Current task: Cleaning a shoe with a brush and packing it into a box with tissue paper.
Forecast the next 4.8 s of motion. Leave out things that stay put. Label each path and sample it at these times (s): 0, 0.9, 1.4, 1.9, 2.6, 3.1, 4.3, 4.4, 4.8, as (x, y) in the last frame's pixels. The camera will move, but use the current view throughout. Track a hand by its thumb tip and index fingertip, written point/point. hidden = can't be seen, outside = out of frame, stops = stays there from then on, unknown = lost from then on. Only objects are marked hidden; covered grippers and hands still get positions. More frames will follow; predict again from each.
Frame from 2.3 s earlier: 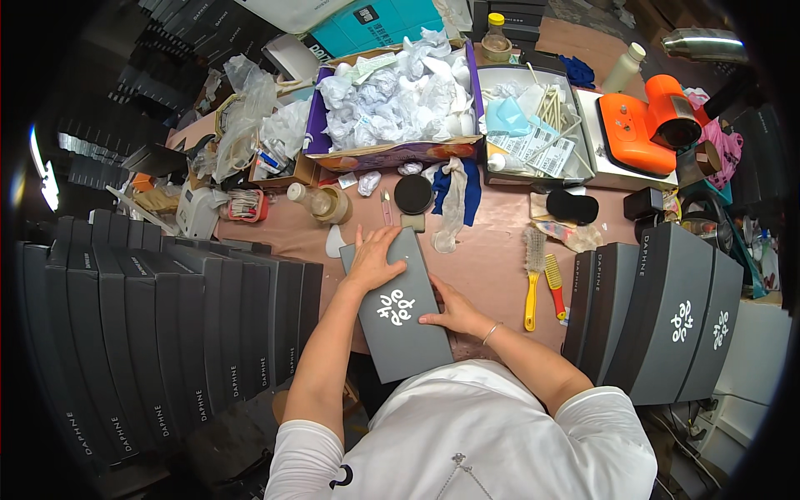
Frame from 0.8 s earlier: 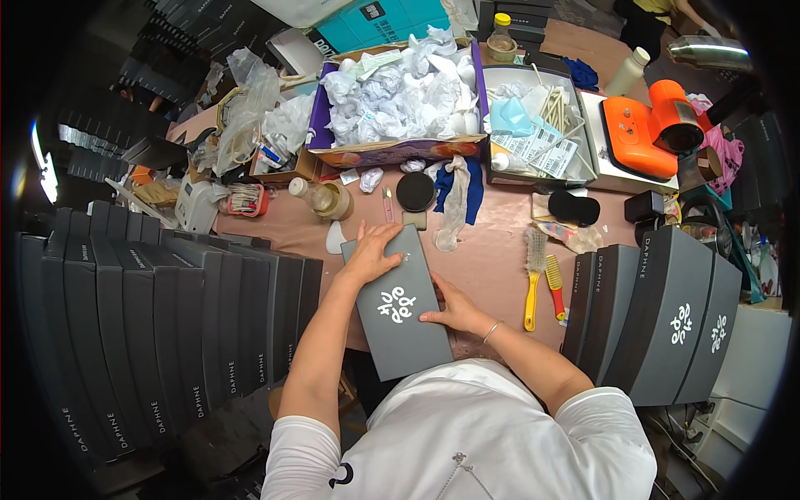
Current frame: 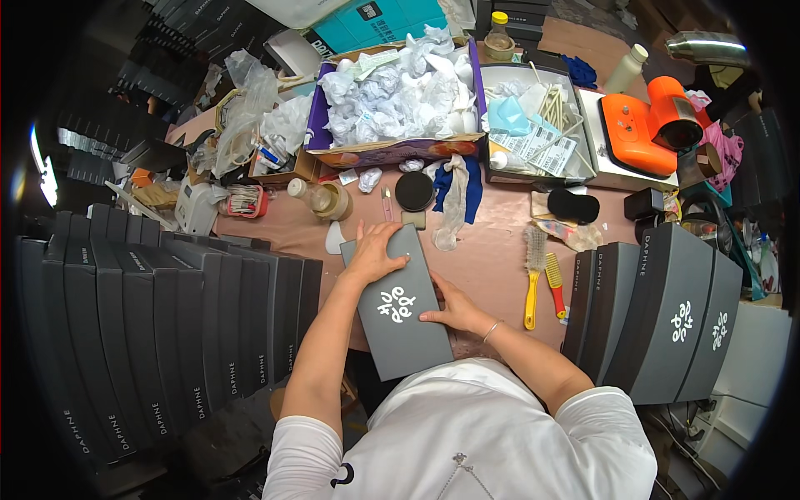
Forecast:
left hand: (403, 258)/(399, 226) (400, 262)/(398, 226) (399, 261)/(398, 225) (397, 252)/(399, 225) (397, 247)/(396, 225) (418, 324)/(418, 311) (368, 382)/(373, 385) (361, 368)/(365, 372) (364, 318)/(361, 310)

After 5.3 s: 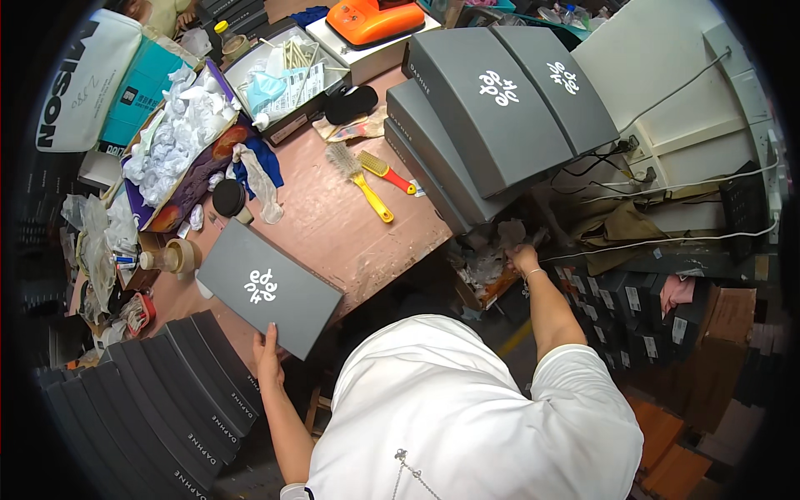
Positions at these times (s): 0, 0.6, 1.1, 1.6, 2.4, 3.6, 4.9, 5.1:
gray shoebox lid: (268, 286) (287, 275) (304, 263) (235, 311) stops
black high-heeled shoe: hidden hidden hidden (291, 264) (291, 264) (291, 264) (290, 258) (264, 268)
left hand: (270, 324)/(267, 321) (280, 317)/(269, 302) (283, 327)/(273, 312) (254, 311)/(271, 308) (313, 325)/(323, 320) (486, 257)/(491, 252) (285, 320)/(295, 324) (253, 303)/(266, 288)
right hand: (504, 251)/(507, 254) (372, 241)/(376, 254) (325, 270)/(319, 250) (275, 304)/(261, 301) (338, 331)/(318, 312) (482, 285)/(475, 257) (320, 284)/(305, 256) (291, 295)/(279, 278)

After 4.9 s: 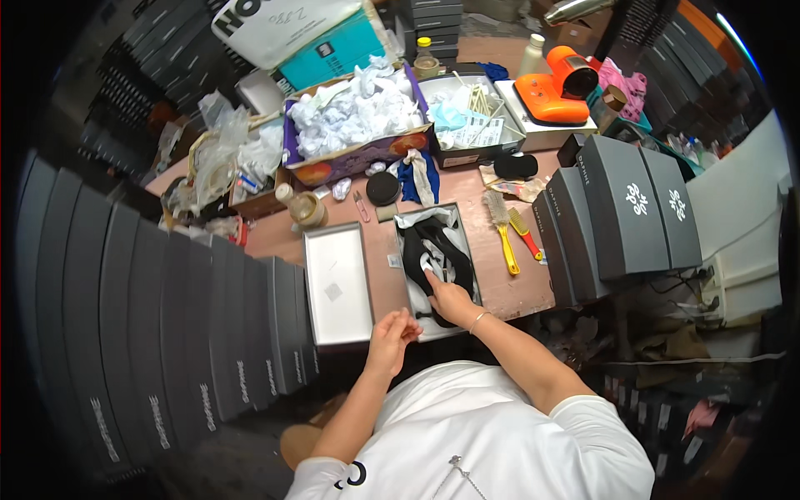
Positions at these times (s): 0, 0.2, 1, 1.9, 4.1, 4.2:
black high-heeled shoe: (419, 266) (407, 260) (389, 280) (382, 296) stops
left hand: (402, 312)/(407, 320) (374, 285)/(386, 281) (365, 263)/(406, 281) (360, 276)/(400, 287) stops
right hand: (432, 300)/(430, 271) (416, 294)/(412, 276) (397, 280)/(400, 268) (396, 288)/(383, 250) (381, 268)/(370, 236) (380, 276)/(371, 237)

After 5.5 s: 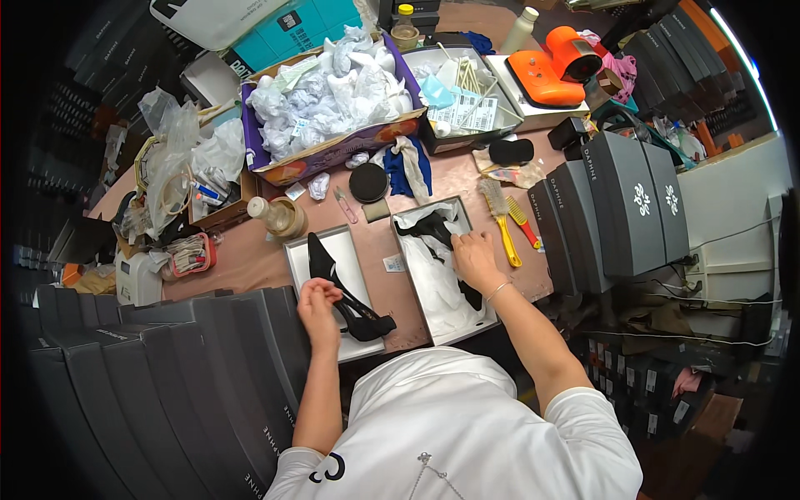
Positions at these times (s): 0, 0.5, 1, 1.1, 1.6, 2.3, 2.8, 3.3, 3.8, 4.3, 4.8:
black high-heeled shoe: (452, 247) (422, 322) (406, 313) (399, 314) (405, 302) (412, 302) (427, 297) (414, 267) (421, 287) (393, 279) (390, 275)
crumpled white paper wad: hidden (452, 315) (415, 298) (454, 283) (438, 290) (412, 285) (425, 270) (405, 244) (400, 246) (394, 247) (387, 249)
yellow brush with white bristles: (500, 220) (500, 220) (500, 220) (500, 220) (500, 220) (500, 220) (500, 220) (493, 228) (513, 189) (477, 175) (501, 183)
left hand: (318, 284)/(327, 281) (422, 246)/(422, 242) (379, 277)/(410, 279) (388, 293)/(405, 289) (404, 284)/(403, 277) (413, 312)/(392, 269) (428, 312)/(401, 269) (413, 277)/(424, 269) (425, 294)/(416, 273) (394, 288)/(393, 283) (385, 282)/(394, 297)
right hand: (456, 249)/(454, 233) (455, 289)/(439, 287) (412, 317)/(414, 291) (440, 290)/(441, 273) (440, 282)/(430, 272) (411, 293)/(421, 280) (428, 265)/(435, 226) (492, 241)/(496, 233) (513, 211)/(505, 181) (472, 207)/(460, 181) (485, 212)/(480, 185)

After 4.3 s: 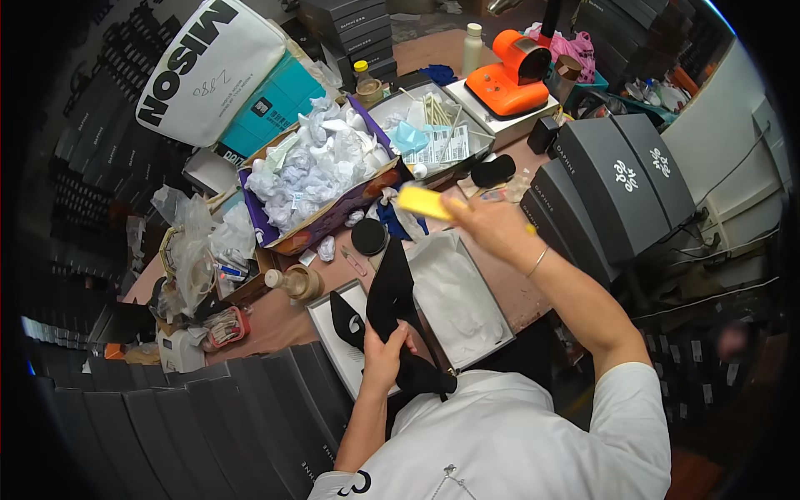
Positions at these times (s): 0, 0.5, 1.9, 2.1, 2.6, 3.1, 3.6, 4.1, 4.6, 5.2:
black high-heeled shoe: (396, 319) (391, 316) (413, 330) (433, 305) (447, 288) (413, 303) (411, 312) (401, 304) (414, 314) (391, 298)
yellow brush with white bristles: (450, 210) (476, 211) (414, 293) (464, 240) (467, 326) (455, 251) (483, 266) (475, 351) (406, 310) (426, 297)
left hand: (402, 326)/(401, 322) (391, 323)/(402, 334) (404, 324)/(388, 291) (416, 343)/(395, 284) (426, 323)/(426, 308) (431, 311)/(430, 293) (380, 276)/(390, 276) (374, 274)/(402, 282) (380, 284)/(405, 287) (357, 264)/(390, 267)
right hand: (454, 240)/(435, 219) (469, 240)/(455, 218) (412, 314)/(412, 301) (437, 273)/(431, 278) (512, 296)/(488, 272) (485, 287)/(467, 265) (480, 297)/(486, 253) (489, 362)/(473, 336) (434, 346)/(418, 319) (461, 316)/(450, 286)

